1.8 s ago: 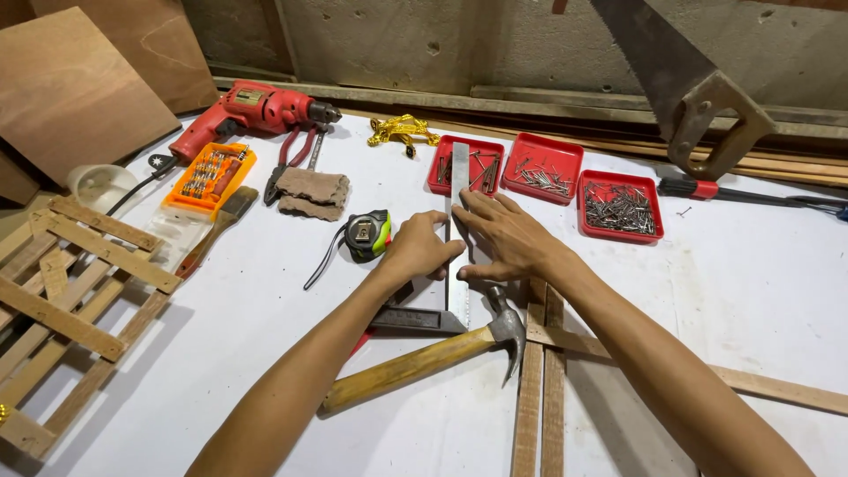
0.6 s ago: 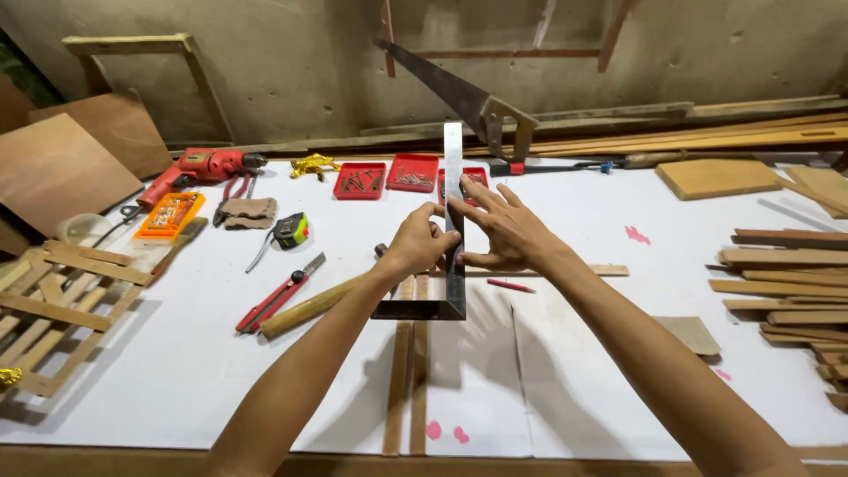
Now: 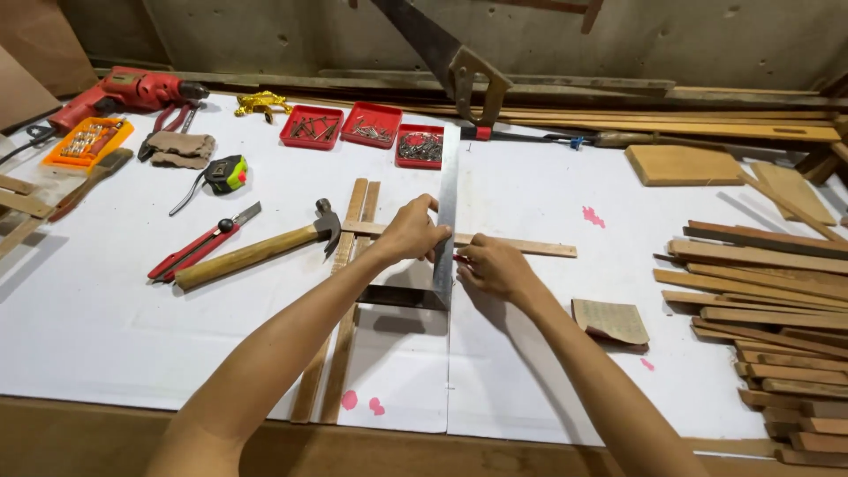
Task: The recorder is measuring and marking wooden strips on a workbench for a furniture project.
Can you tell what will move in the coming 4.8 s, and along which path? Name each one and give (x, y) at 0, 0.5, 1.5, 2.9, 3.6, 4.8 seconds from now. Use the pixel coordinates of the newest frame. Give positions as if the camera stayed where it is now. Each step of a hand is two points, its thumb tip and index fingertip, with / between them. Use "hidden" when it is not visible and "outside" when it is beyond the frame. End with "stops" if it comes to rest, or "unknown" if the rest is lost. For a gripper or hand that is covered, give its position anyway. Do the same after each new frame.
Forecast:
metal try square with black handle: (447, 219) (455, 213) (468, 231) (465, 226) stops
red pencil: (462, 260) (488, 233) (494, 267) (499, 277) hidden (490, 254)
left hand: (447, 230)/(437, 211) (456, 225)/(444, 208) (451, 299)/(455, 288) (454, 293)/(459, 278) stops
right hand: (461, 272)/(460, 262) (495, 248)/(494, 244) (484, 269)/(486, 260) (482, 278)/(483, 269) (496, 245)/(484, 249) (476, 258)/(482, 261)

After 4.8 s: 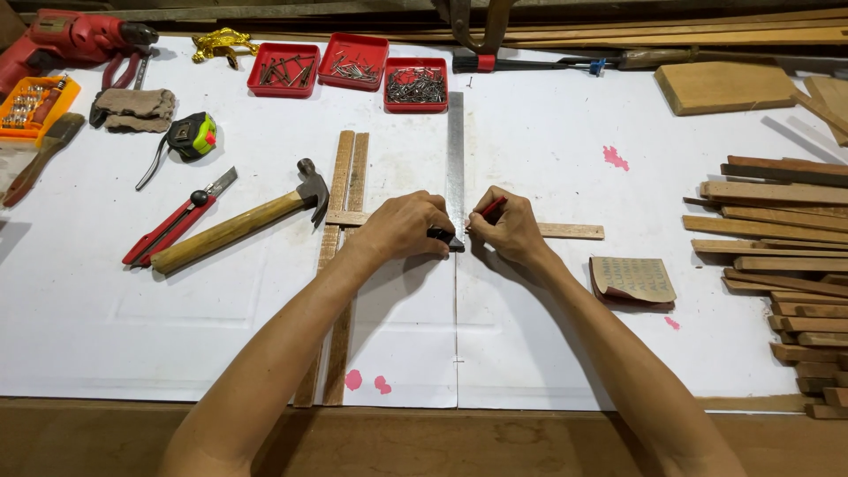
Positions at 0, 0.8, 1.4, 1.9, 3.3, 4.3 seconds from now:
red pencil: (488, 209) (490, 205) (490, 208) (491, 207) (491, 204) (486, 248)
right hand: (471, 213)/(479, 217) (475, 205)/(482, 208) (473, 214)/(480, 217) (473, 216)/(480, 220) (474, 211)/(482, 214) (475, 264)/(493, 256)

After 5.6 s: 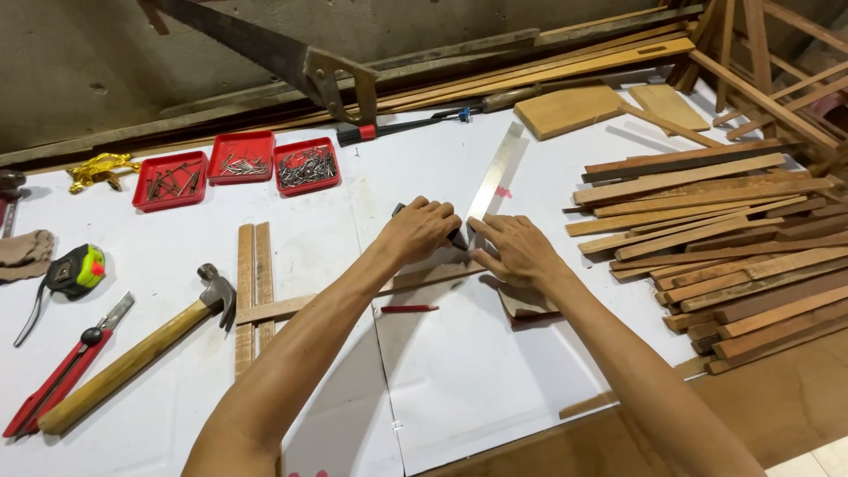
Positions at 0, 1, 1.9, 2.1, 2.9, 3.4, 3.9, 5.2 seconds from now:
thin wooden strip: (391, 285) (374, 289) (347, 282) (344, 313) (374, 321) (378, 286) (372, 267) (362, 267)
left hand: (448, 242)/(452, 225) (379, 277)/(380, 266) (326, 311)/(325, 306) (325, 326)/(325, 316) (366, 340)/(348, 301) (376, 311)/(357, 258) (371, 290)/(354, 235) (499, 314)/(512, 267)
right hand: (472, 254)/(471, 219) (406, 290)/(404, 263) (355, 289)/(352, 262) (333, 321)/(324, 282) (370, 319)/(356, 293) (373, 278)/(365, 254) (365, 257)/(359, 233) (538, 327)/(534, 280)

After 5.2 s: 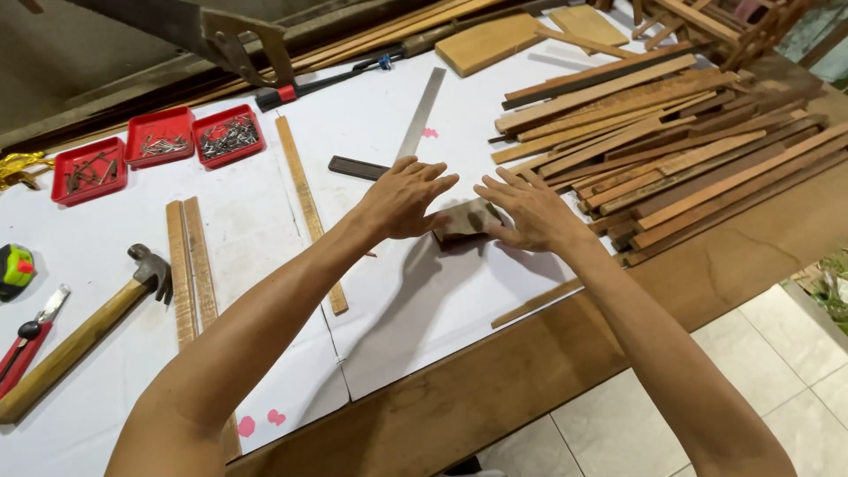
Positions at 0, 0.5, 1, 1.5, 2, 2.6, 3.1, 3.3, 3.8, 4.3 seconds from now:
folded sandpaper: (464, 221) (476, 216) (404, 173) (311, 218) (301, 192) (276, 129) (280, 129) (284, 146) (296, 210) (291, 184)
left hand: (447, 222)/(454, 176) (456, 255)/(455, 225) (388, 219)/(391, 182) (308, 261)/(313, 225) (306, 219)/(308, 203) (278, 155)/(283, 136) (285, 159)/(289, 138) (290, 178)/(290, 154) (314, 246)/(307, 216) (310, 217)/(300, 188)
right hand: (486, 230)/(478, 187) (493, 242)/(487, 209) (431, 200)/(415, 166) (339, 235)/(323, 220) (332, 208)/(321, 203) (306, 150)/(303, 145) (306, 196)/(298, 139) (307, 191)/(301, 142) (327, 253)/(316, 212) (316, 226)/(318, 190)

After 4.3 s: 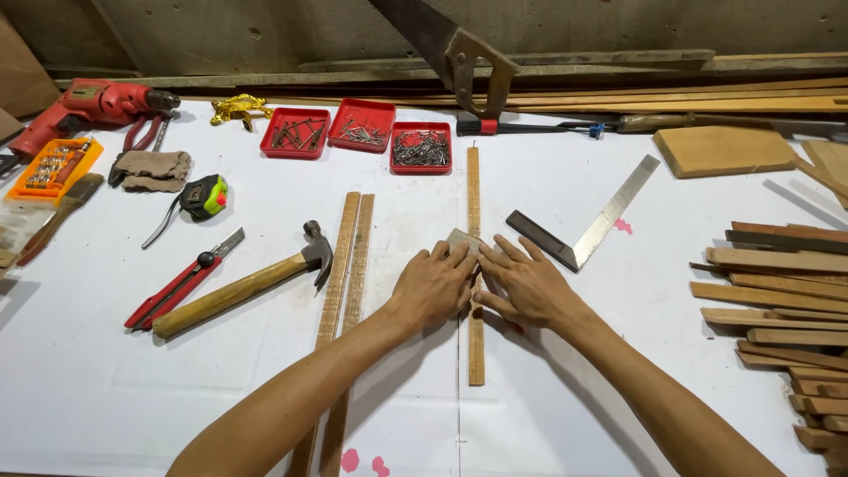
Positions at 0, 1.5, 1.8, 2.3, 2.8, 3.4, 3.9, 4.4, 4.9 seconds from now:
folded sandpaper: (464, 244) (466, 218) (466, 212) (465, 173) (463, 181) (457, 287) (461, 263) (464, 198) (466, 161)
left hand: (470, 285)/(469, 250) (465, 255)/(470, 229) (466, 248)/(471, 224) (466, 204)/(469, 184) (468, 215)/(471, 193) (465, 332)/(468, 295) (467, 302)/(467, 272) (474, 235)/(471, 209) (470, 192)/(470, 173)
right hand: (474, 298)/(483, 257) (473, 265)/(484, 236) (472, 262)/(484, 229) (471, 219)/(482, 190) (474, 230)/(482, 190) (476, 358)/(479, 299) (469, 325)/(482, 271) (472, 252)/(483, 208) (468, 222)/(482, 171)

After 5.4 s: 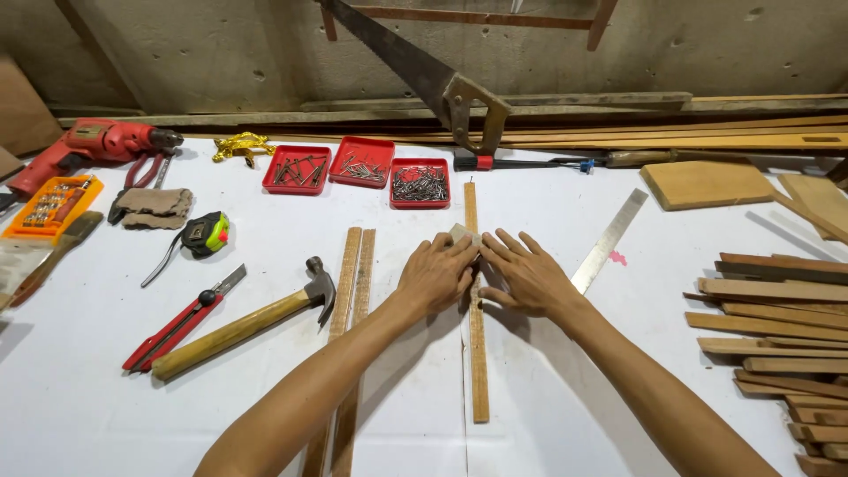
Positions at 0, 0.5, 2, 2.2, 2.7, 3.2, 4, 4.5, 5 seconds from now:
folded sandpaper: (464, 237) (464, 344) (464, 198) (466, 198) (467, 247) (463, 342) (463, 272) (462, 214) (463, 207)
left hand: (470, 271)/(474, 247) (474, 391)/(475, 357) (469, 224)/(469, 216) (470, 226)/(473, 208) (470, 281)/(475, 260) (471, 390)/(472, 360) (465, 310)/(469, 287) (462, 245)/(467, 226) (461, 236)/(470, 221)
right hand: (479, 296)/(483, 245) (486, 422)/(489, 355) (467, 251)/(480, 207) (468, 251)/(482, 206) (477, 308)/(488, 256) (483, 422)/(485, 354) (473, 333)/(482, 282) (470, 268)/(480, 226) (465, 264)/(480, 219)

